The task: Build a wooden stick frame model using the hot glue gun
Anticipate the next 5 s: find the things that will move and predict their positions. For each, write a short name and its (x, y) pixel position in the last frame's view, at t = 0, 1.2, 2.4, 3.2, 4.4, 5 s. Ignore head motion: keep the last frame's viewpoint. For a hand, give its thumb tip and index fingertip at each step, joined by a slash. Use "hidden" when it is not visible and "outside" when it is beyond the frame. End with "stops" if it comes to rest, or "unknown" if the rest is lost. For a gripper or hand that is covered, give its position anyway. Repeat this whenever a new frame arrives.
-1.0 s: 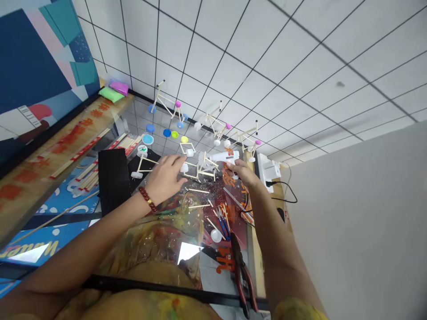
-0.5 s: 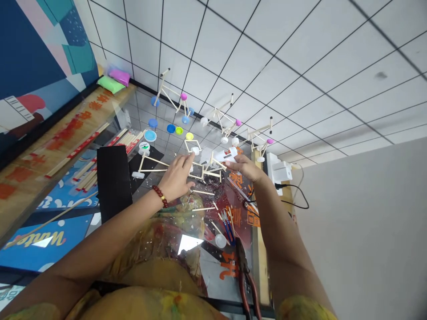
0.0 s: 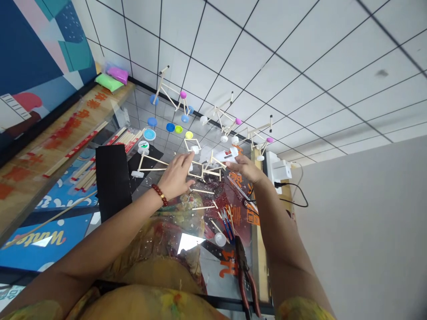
white hot glue gun: (227, 156) (239, 158) (241, 190) (246, 185) (246, 194) (253, 206)
wooden stick frame with white cap wheel: (205, 169) (207, 167) (215, 179) stops
long translucent glue stick: (243, 195) (243, 195) (243, 195) (246, 217) (255, 220) (261, 234)
left hand: (193, 180)/(196, 152) (194, 173)/(199, 150) (255, 211)/(247, 198) (255, 193)/(247, 183) (256, 207)/(246, 196) (260, 220)/(251, 208)
right hand: (224, 165)/(223, 166) (236, 166)/(232, 161) (235, 201)/(232, 188) (273, 243)/(265, 237) (276, 242)/(269, 236) (262, 236)/(255, 234)

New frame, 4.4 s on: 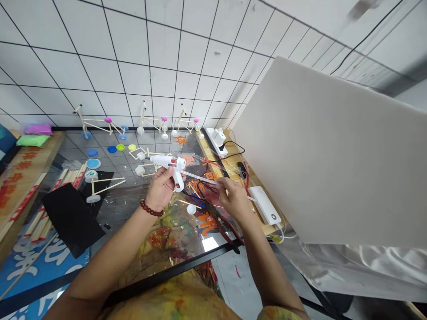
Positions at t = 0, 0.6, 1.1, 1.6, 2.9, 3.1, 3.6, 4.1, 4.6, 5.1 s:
white hot glue gun: (170, 164) (181, 169) (178, 168) (179, 168) (183, 174) (184, 173) (180, 170) (186, 173) (189, 169) (197, 154)
long translucent glue stick: (212, 182) (218, 189) (215, 188) (222, 186) (222, 189) (223, 188) (247, 183) (247, 185) (243, 184) (243, 184)
left hand: (175, 168)/(176, 165) (185, 174)/(185, 172) (182, 171)/(182, 170) (183, 173)/(184, 171) (189, 180)/(189, 178) (189, 180)/(189, 179) (185, 174)/(185, 173) (192, 178)/(188, 180) (182, 179)/(182, 177) (144, 178)/(137, 161)
right hand: (219, 186)/(214, 185) (203, 186)/(204, 189) (208, 186)/(201, 186) (213, 185)/(208, 181) (211, 184)/(206, 184) (210, 185)/(204, 186) (222, 174)/(220, 175) (216, 173)/(215, 173) (185, 182)/(185, 181) (192, 165)/(194, 157)

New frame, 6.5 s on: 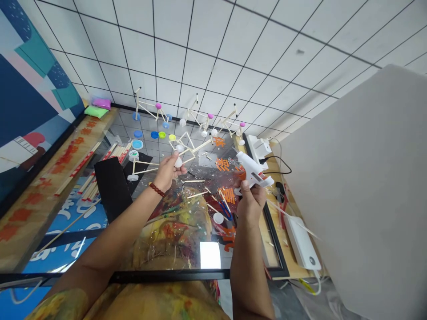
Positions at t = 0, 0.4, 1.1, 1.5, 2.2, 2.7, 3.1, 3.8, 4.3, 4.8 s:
white hot glue gun: (254, 170) (236, 172) (228, 168) (222, 174) (219, 176) (218, 177) (214, 177) (218, 176) (210, 172) hidden
wooden stick frame with white cap wheel: (193, 150) (196, 152) (191, 158) (184, 159) (185, 159) (191, 157) (193, 158) (189, 158) (183, 155) (185, 160)
left hand: (180, 149)/(181, 160) (176, 151)/(184, 163) (188, 164)/(187, 166) (182, 169)/(185, 168) (184, 174)/(185, 172) (182, 170)/(184, 170) (184, 171)/(186, 171) (183, 172)/(184, 171) (180, 168)/(182, 170) unknown
right hand: (242, 179)/(242, 174) (231, 183)/(232, 175) (224, 179)/(226, 169) (217, 185)/(219, 176) (214, 187)/(217, 178) (213, 188)/(214, 179) (210, 189)/(210, 181) (214, 187)/(216, 181) (214, 182)/(214, 173) (195, 176)/(195, 170)

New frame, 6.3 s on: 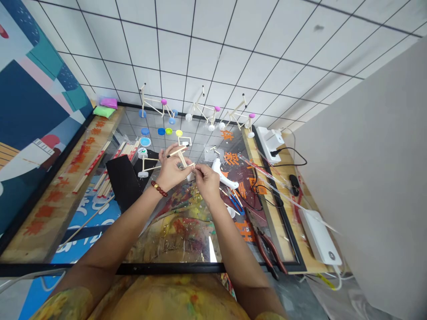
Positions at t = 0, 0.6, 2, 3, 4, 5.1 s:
wooden stick frame with white cap wheel: (182, 160) (183, 160) (183, 160) (185, 158) (192, 153) (189, 158)
left hand: (191, 167)/(190, 166) (192, 167)/(191, 167) (192, 165)/(191, 167) (191, 165)/(191, 166) (191, 171)/(181, 146) (183, 174)/(178, 153)
right hand: (195, 168)/(191, 169) (197, 169)/(191, 170) (196, 168)/(190, 169) (197, 170)/(191, 170) (196, 167)/(191, 167) (188, 178)/(185, 173)

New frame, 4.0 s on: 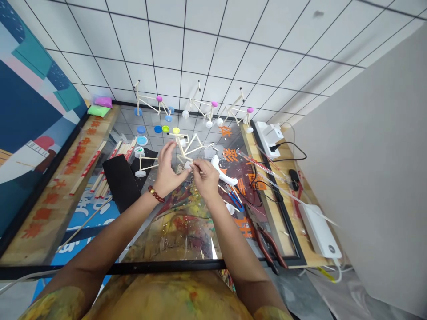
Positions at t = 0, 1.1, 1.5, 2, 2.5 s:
left hand: (188, 168)/(177, 144) (180, 172)/(175, 151) (179, 173)/(173, 152) (162, 157)/(162, 154) (137, 156)/(136, 161)
right hand: (193, 165)/(189, 165) (186, 176)/(182, 171) (183, 176)/(182, 171) (176, 173)/(176, 174) (176, 172)/(177, 174)

